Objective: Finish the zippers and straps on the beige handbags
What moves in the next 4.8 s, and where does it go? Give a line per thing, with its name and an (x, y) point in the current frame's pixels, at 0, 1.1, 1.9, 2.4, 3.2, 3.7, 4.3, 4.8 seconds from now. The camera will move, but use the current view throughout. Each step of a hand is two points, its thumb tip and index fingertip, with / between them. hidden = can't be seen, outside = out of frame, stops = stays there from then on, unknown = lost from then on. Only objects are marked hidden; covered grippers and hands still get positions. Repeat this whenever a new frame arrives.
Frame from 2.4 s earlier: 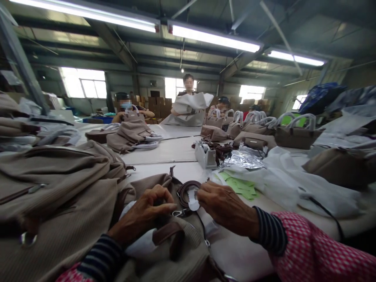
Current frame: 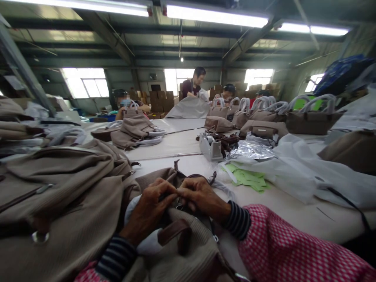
beige handbag with wrapped handles: (176, 235) (154, 255) (148, 251) (127, 250) (146, 251) (163, 231) (164, 216) (171, 155)
coiled brown strap: (193, 186) (203, 190) (187, 202) (176, 211) hidden hidden hidden hidden
left hand: (175, 195)/(175, 198) (177, 199)/(181, 209) (179, 182)/(185, 194) (157, 185)/(167, 196) (175, 186)/(177, 173) (131, 237)/(136, 214) outside (118, 171)/(117, 162)
right hand: (176, 190)/(181, 197) (207, 206)/(205, 198) (178, 219)/(174, 208) (187, 211)/(182, 200) (193, 203)/(187, 203) (212, 195)/(213, 206) unknown

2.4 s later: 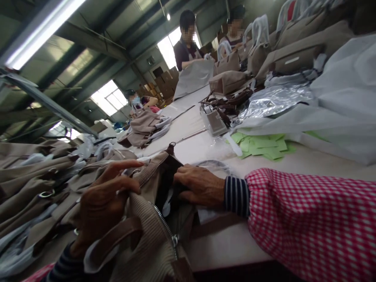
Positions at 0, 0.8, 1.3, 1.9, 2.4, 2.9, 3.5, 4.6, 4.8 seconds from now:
beige handbag with wrapped handles: (150, 227) (167, 226) (182, 207) (181, 195) (171, 143) (142, 130) stops
beige handbag with wrapped handles: (88, 184) (88, 184) (88, 184) (88, 184) (88, 184) (88, 184) (87, 199) (141, 168) (159, 190)
left hand: (130, 188)/(139, 196) (144, 186)/(148, 172) (125, 230)/(129, 211) (118, 259)/(141, 263) (94, 185)/(100, 175) (85, 233)/(79, 213) (93, 243)/(87, 237) (10, 211)/(41, 182) (58, 198)/(76, 181)
right hand: (181, 198)/(177, 188) (189, 188)/(183, 190) (196, 182)/(207, 189) unknown

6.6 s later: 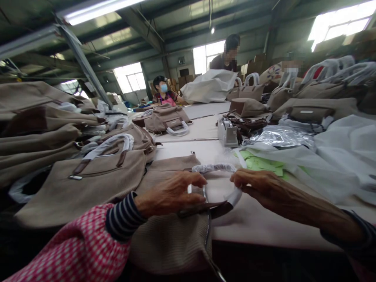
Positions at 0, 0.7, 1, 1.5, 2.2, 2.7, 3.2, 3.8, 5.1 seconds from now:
beige handbag with wrapped handles: (173, 215) (176, 201) (176, 212) (164, 192) (173, 198) (173, 208) (176, 199) (178, 193) (176, 212)
left hand: (204, 197)/(208, 186) (217, 181)/(211, 187) (187, 169)/(179, 153) (168, 184)/(165, 181) unknown
right hand: (243, 181)/(245, 189) (241, 183)/(240, 183) (207, 198)/(200, 195) (195, 207)/(188, 204) (195, 208)/(190, 203) (200, 166)/(196, 167) (190, 159)/(188, 160) (189, 157)/(187, 159) (207, 197)/(210, 201)

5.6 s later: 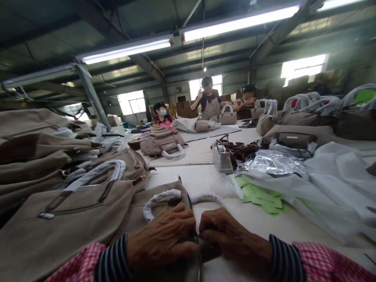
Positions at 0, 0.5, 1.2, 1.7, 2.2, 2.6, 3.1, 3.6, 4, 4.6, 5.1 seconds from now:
beige handbag with wrapped handles: (162, 235) (160, 265) (173, 231) (172, 227) (162, 231) (163, 232) (163, 230) (161, 236) (163, 240) (168, 237) (160, 237)
left hand: (200, 252)/(197, 239) (197, 262)/(200, 242) (202, 223)/(197, 208) (200, 218)/(193, 211) (185, 202)/(167, 203) (179, 202)/(186, 204) (178, 199)/(183, 198) (176, 196)/(173, 201) (176, 199)/(175, 202) (175, 197)/(173, 202) (175, 198)/(181, 198)
right hand: (205, 239)/(206, 243) (202, 236)/(205, 242) (208, 224)/(212, 230) (199, 221)/(204, 226) (192, 221)/(195, 221) (191, 217)/(194, 218) (192, 217)/(195, 221) (192, 209)/(193, 211) (185, 192)/(187, 193) (183, 191)/(185, 190) (183, 205)/(186, 208)

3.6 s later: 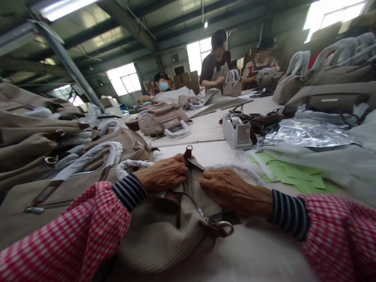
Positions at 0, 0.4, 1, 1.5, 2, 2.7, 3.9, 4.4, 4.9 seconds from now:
beige handbag with wrapped handles: (173, 221) (176, 222) (182, 219) (173, 221) (181, 207) hidden (178, 222) (176, 221) (178, 217)
small green paper tag: hidden hidden hidden hidden hidden (294, 175) hidden (188, 174) (187, 174)
left hand: (186, 177)/(183, 182) (186, 180)/(185, 183) (185, 178)/(183, 184) (186, 180)/(192, 179) unknown
right hand: (207, 190)/(207, 192) (195, 172)/(197, 172) (193, 170)/(194, 168) (196, 186)/(199, 189) (208, 182)/(209, 184) (301, 172)/(303, 180) (189, 174)/(188, 170) (199, 186)/(191, 187) (198, 186)/(187, 182)

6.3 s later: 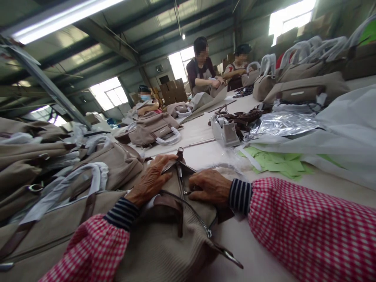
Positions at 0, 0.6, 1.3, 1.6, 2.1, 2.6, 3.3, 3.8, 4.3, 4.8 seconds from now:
beige handbag with wrapped handles: (173, 231) (169, 230) (171, 228) (175, 226) (178, 216) (190, 243) (185, 228) (190, 220) (193, 226) (194, 233)
left hand: (171, 173)/(177, 158) (167, 176)/(176, 160) (164, 179)/(175, 164) (168, 182)/(175, 168) (183, 176)/(183, 170) (182, 188)/(180, 185) (182, 179)/(180, 182) (186, 177)/(189, 177) (187, 176)/(187, 179) (185, 176)/(186, 178)
right hand: (190, 194)/(191, 190) (188, 194)/(187, 193) (188, 173)/(187, 175) (184, 169)/(184, 170) (182, 171)/(179, 166) (186, 185)/(184, 183) (189, 178)/(185, 177) (187, 175)/(184, 177) (196, 168)/(193, 170) (241, 162)/(248, 166)

